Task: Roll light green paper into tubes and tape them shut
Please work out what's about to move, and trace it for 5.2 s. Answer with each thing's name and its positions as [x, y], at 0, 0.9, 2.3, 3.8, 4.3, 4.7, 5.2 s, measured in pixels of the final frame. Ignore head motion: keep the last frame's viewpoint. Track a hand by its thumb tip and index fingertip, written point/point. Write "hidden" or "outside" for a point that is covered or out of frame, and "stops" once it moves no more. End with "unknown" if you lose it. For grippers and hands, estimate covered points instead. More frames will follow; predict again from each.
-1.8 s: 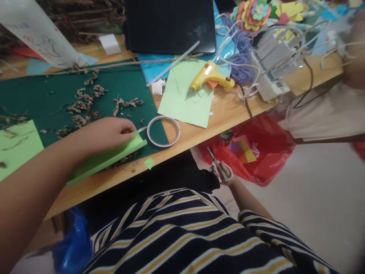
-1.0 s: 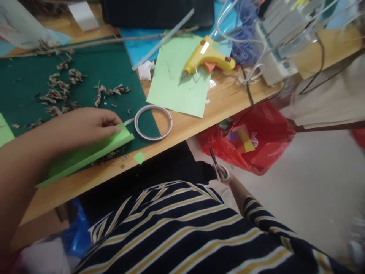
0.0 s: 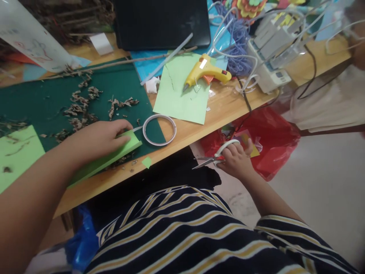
white-handled scissors: [218, 158] [194, 147] [174, 172] [165, 174] [165, 174] [165, 171] [165, 171]
curled light green paper with white tape strip: [107, 158] [112, 157] [110, 172] [123, 175] [120, 181] [123, 181] [125, 182]
left hand: [131, 136]/[130, 133] [128, 133]/[125, 145] [138, 139]/[135, 145] [140, 150]/[137, 155] [139, 151]/[129, 164] [142, 151]/[133, 165] [144, 152]/[134, 166]
right hand: [216, 158]/[221, 156] [200, 147]/[205, 142] [171, 186]/[175, 178] [159, 185]/[166, 180] [160, 184]/[166, 179] [161, 182]/[165, 179] [162, 181]/[164, 180]

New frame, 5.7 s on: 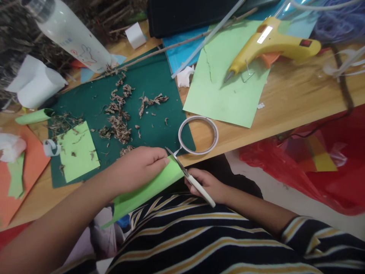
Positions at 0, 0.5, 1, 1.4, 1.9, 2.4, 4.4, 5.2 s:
white-handled scissors: [190, 177] [188, 177] [190, 177] [199, 179] [191, 155] [184, 79] [176, 89] [176, 89]
thin roll of white tape: [198, 135] [198, 135] [198, 135] [198, 135] [198, 135] [198, 135] [198, 135] [189, 106]
curled light green paper with white tape strip: [148, 189] [146, 189] [146, 189] [144, 186] [82, 211] [111, 216] [44, 206] [78, 190]
left hand: [170, 159]/[158, 172] [168, 159]/[159, 172] [165, 159]/[156, 172] [122, 179]/[140, 171] [87, 217]/[99, 228] [99, 243]/[94, 258] [41, 238]/[38, 245] [73, 218]/[65, 221]
right hand: [189, 190]/[189, 186] [186, 193]/[190, 185] [187, 194]/[191, 185] [189, 198]/[191, 184] [192, 164]/[189, 156] [193, 75]/[207, 74] [189, 179]/[189, 187] [187, 121]/[189, 121]

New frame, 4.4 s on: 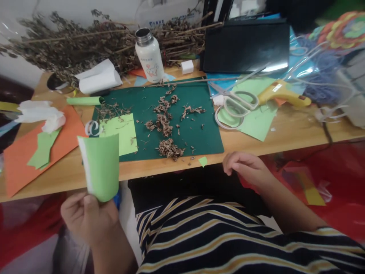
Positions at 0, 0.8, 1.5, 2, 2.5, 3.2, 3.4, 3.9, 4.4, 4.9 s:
thin roll of white tape: [229, 117] [226, 116] [234, 117] [223, 129] [207, 141] [205, 145] [203, 145] [212, 162] [211, 159] [208, 152]
curled light green paper with white tape strip: [101, 166] [123, 163] [124, 161] [135, 117] [139, 115] stops
left hand: [98, 191]/[84, 201] [114, 187]/[106, 188] [114, 183]/[108, 185] [130, 143]/[134, 137] [191, 153]/[188, 154] [184, 154]/[182, 160] [185, 154]/[184, 159] [199, 180]/[199, 187] [193, 174]/[194, 177] [196, 165]/[186, 172]
right hand: [232, 163]/[231, 170] [222, 126]/[222, 128] [247, 114]/[244, 110] [236, 131]/[232, 125] [219, 150]/[215, 142] [215, 151]/[211, 146] [216, 150]/[214, 146] [223, 183]/[210, 168] [222, 174]/[209, 171] [229, 160]/[221, 159]

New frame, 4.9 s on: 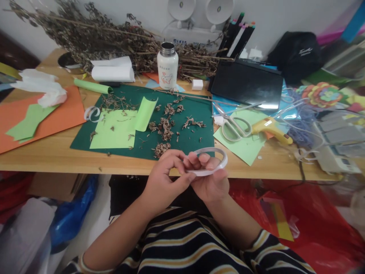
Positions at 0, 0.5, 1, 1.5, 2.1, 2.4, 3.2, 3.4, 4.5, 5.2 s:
thin roll of white tape: [206, 161] [205, 163] [188, 166] [169, 170] [109, 94] [115, 98] stops
curled light green paper with white tape strip: [145, 113] [145, 113] [145, 113] [145, 113] [145, 113] [147, 112] [197, 111] [199, 100] [189, 112] [184, 95]
left hand: [191, 172]/[180, 177] [195, 184]/[189, 175] [184, 184]/[176, 180] [169, 192]/[168, 185] [121, 103]/[113, 103] [143, 114]/[134, 120] [189, 111]/[188, 111] [184, 100]/[185, 104] [179, 99]/[178, 107] [185, 108]/[180, 86]
right hand: [224, 172]/[218, 170] [231, 177]/[217, 179] [198, 173]/[191, 176] [161, 196]/[151, 205] [199, 115]/[192, 115] [189, 128]/[183, 131] [213, 101]/[211, 96] [219, 97]/[215, 93] [194, 118]/[192, 111] [204, 106]/[207, 104]

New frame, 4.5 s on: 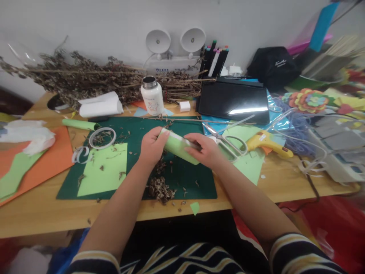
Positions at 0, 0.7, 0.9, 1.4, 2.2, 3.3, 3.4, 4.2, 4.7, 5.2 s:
curled light green paper with white tape strip: [179, 146] [172, 128] [172, 132] [170, 135] [168, 140] [163, 131] [163, 131] [168, 130] [164, 145] [167, 146]
left hand: [167, 133]/[167, 140] [176, 139]/[167, 119] [180, 146]/[171, 122] [185, 146]/[183, 137] [183, 144]/[182, 140] [183, 143]/[184, 138] [183, 144]/[184, 138] [181, 143]/[186, 138] [186, 146]/[187, 142] [182, 141]/[179, 143]
right hand: [185, 149]/[183, 142] [194, 136]/[197, 133] [192, 137]/[195, 136] [192, 138]/[195, 140] [189, 143]/[187, 143] [185, 144]/[180, 142] [185, 144]/[179, 141] [187, 145]/[183, 141] [189, 145]/[189, 148] [189, 147]/[187, 149]

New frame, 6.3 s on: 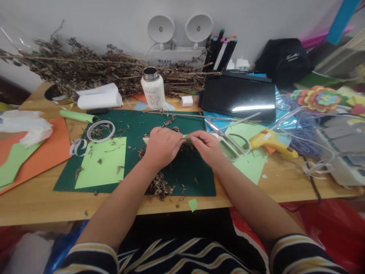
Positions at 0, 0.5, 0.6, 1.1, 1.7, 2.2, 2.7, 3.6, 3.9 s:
left hand: [184, 140]/[179, 142] [185, 140]/[181, 141] [185, 139]/[181, 140] [186, 139]/[183, 138] [186, 137]/[182, 140] [186, 137]/[183, 141] [186, 139]/[185, 141] [187, 139]/[187, 144] [188, 139]/[188, 144]
right hand: [192, 138]/[186, 140] [190, 137]/[187, 137] [190, 137]/[188, 138] [190, 135]/[188, 136] [190, 137]/[187, 135] [190, 135]/[191, 134] [189, 137]/[191, 137] [192, 138]/[194, 139] [193, 139]/[194, 139]

